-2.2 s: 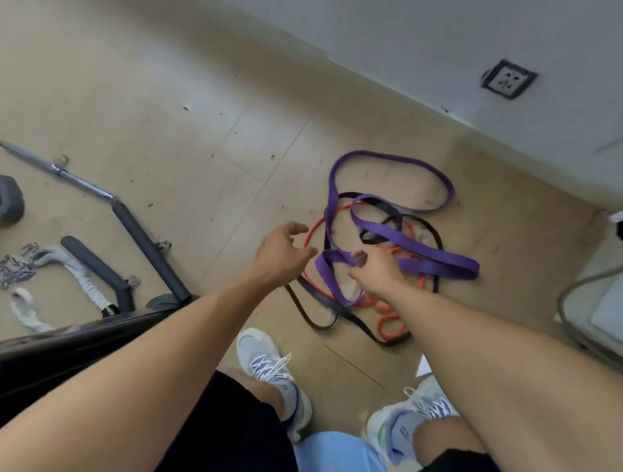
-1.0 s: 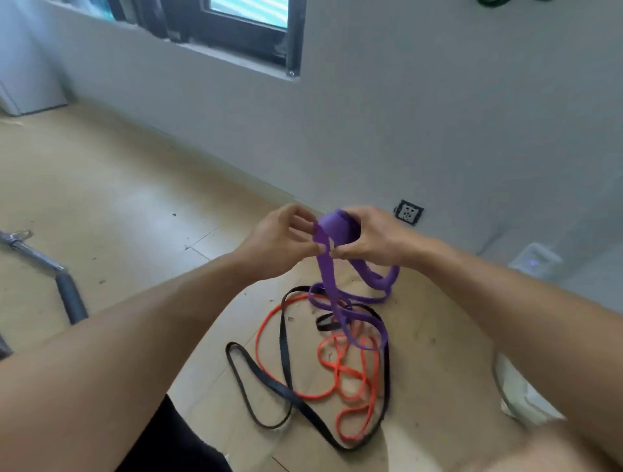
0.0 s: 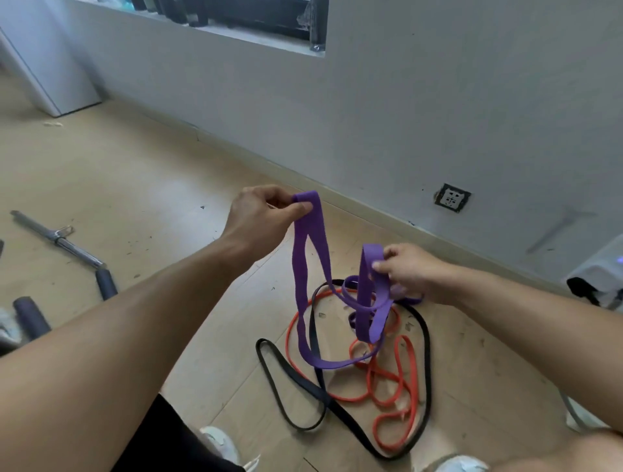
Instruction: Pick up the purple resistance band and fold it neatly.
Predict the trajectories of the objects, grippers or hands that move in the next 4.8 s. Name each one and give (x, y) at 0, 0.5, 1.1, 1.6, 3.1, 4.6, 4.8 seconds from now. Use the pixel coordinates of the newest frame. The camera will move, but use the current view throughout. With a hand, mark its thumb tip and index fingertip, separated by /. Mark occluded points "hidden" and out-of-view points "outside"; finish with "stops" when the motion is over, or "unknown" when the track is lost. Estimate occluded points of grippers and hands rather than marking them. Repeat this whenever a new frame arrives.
purple resistance band: (341, 287) (322, 275) (331, 248) (324, 239) (328, 217) (343, 201) (339, 200)
left hand: (309, 202)/(302, 208) (326, 211)/(319, 201) (296, 170)/(288, 159) (222, 203)/(193, 180) (290, 234)/(293, 218) (335, 241)/(315, 227) (331, 241)/(310, 230)
right hand: (372, 265)/(372, 273) (323, 295)/(336, 220) (323, 271)/(327, 254) (335, 250)/(349, 223) (353, 241)/(371, 216) (361, 237)/(375, 219) (363, 233)/(372, 209)

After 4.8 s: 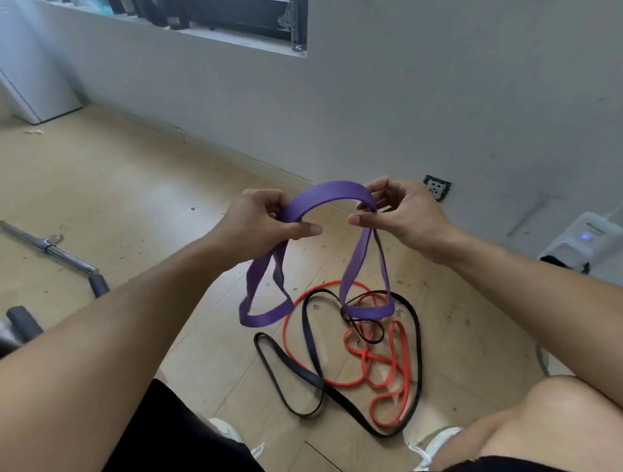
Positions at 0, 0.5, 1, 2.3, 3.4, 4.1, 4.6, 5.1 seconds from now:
purple resistance band: (326, 193) (323, 212) (325, 231) (317, 251) (317, 259) (324, 258) (320, 261) (305, 253)
left hand: (321, 230)/(301, 221) (329, 233)/(318, 207) (340, 222)/(324, 203) (329, 186)/(307, 176) (339, 202)/(323, 188) (336, 198)/(315, 188) (332, 190)/(315, 182) (325, 173)/(309, 171)
right hand: (350, 222)/(357, 200) (326, 240)/(325, 210) (322, 275)/(316, 248) (292, 284)/(295, 270) (291, 305)/(299, 295) (302, 312)/(295, 285) (296, 320)/(309, 293) (277, 308)/(282, 298)

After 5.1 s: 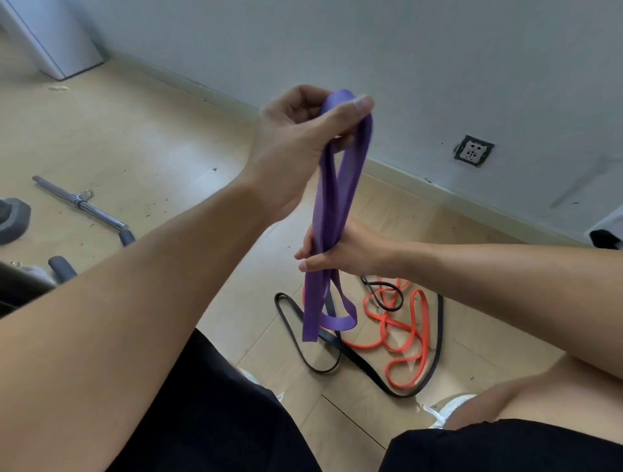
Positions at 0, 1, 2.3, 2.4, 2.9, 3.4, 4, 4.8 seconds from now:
purple resistance band: (333, 209) (354, 253) (343, 222) (345, 222) (344, 237) (344, 206) (358, 206) outside
left hand: (363, 114)/(343, 113) (355, 261)/(345, 208) (342, 237)/(328, 217) (341, 237)/(328, 217) (354, 233)/(341, 216) (341, 233)/(330, 210) (357, 219)/(351, 201) outside
right hand: (301, 266)/(306, 256) (349, 246)/(359, 211) (356, 244)/(350, 218) (358, 243)/(348, 219) (350, 253)/(343, 235) (360, 220)/(352, 200) (372, 217)/(367, 197) outside

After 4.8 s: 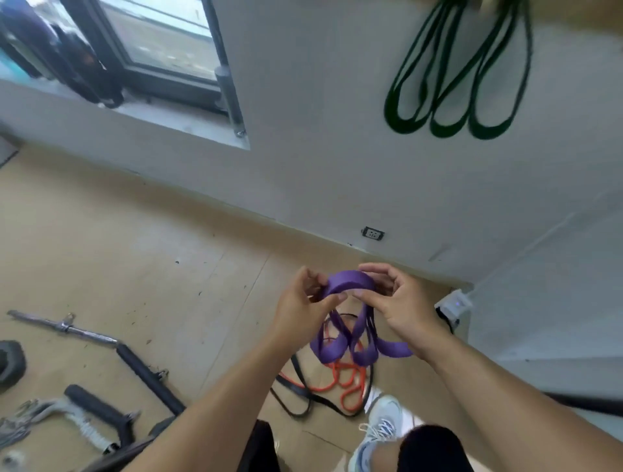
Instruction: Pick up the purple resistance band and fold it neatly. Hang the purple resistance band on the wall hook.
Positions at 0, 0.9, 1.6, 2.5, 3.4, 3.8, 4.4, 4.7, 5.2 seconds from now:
purple resistance band: (348, 302) (487, 210) (525, 138) (511, 125) (513, 119) (504, 116) (501, 117) (504, 112) (528, 115)
left hand: (346, 299)/(324, 290) (595, 85)/(574, 63) outside (548, 35)/(526, 21) (593, 40)/(592, 21) (536, 53)/(509, 39) (544, 50)/(535, 34) (558, 42)/(550, 25) (460, 113)/(463, 101)
right hand: (355, 298)/(359, 275) outside outside outside outside outside outside outside (541, 79)/(530, 56)

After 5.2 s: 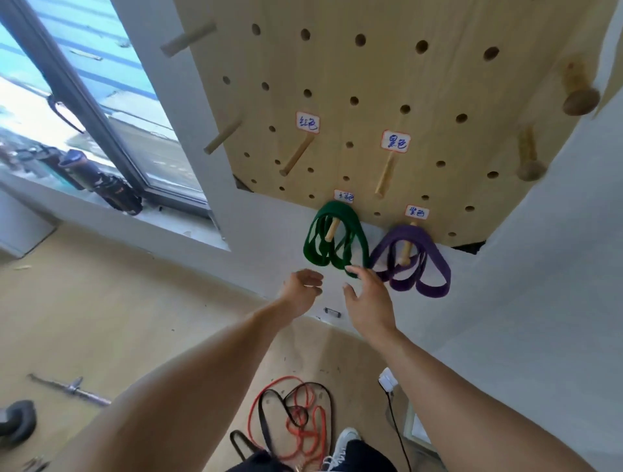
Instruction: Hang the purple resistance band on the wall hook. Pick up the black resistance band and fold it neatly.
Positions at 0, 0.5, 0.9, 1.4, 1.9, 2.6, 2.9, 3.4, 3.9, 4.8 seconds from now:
black resistance band: (277, 423) (277, 423) (277, 423) (277, 423) (274, 438) (261, 438) (261, 424) (261, 413) (256, 423) (249, 399)
left hand: (314, 294)/(321, 283) (200, 395)/(211, 386) (219, 435)/(225, 427) (237, 438)/(238, 429) (241, 448)/(247, 431) (245, 468)/(240, 445) (253, 451)/(246, 446) (232, 428)/(227, 424) (242, 454)/(238, 426) (233, 438)/(230, 430)
right hand: (347, 285)/(346, 268) (254, 386)/(260, 377) (254, 426)/(258, 419) (263, 461)/(260, 454) (268, 457)/(264, 458) (251, 468)/(247, 466) (254, 452)/(254, 438) (267, 440)/(264, 435) (251, 447)/(251, 428) (270, 427)/(268, 422)

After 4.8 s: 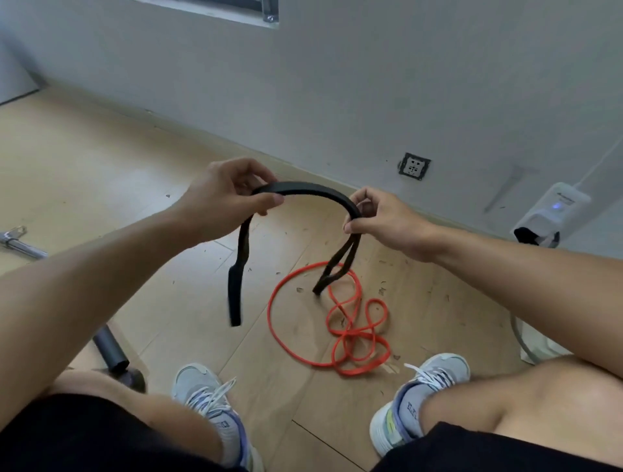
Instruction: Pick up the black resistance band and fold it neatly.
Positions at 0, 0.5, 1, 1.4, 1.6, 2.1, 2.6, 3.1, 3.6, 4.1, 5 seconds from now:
black resistance band: (304, 190) (317, 206) (308, 225) (312, 243) (315, 254) (309, 264) (307, 263) (306, 262) (305, 263) (305, 260) (298, 246)
left hand: (282, 202)/(275, 188) (314, 201)/(315, 194) (321, 207)/(315, 193) (322, 208)/(316, 188) (330, 206)/(319, 186) (336, 206)/(325, 186) (321, 207)/(310, 191) (328, 208)/(318, 191) (328, 209)/(318, 192) (332, 210)/(321, 191) (318, 172)/(303, 158)
right hand: (348, 231)/(347, 214) (332, 212)/(334, 181) (329, 225)/(321, 206) (318, 231)/(311, 214) (311, 251)/(304, 231) (290, 278)/(288, 250) (312, 261)/(302, 245) (307, 267)/(297, 250) (313, 262)/(302, 247) (306, 267)/(298, 247) (269, 266)/(276, 261)

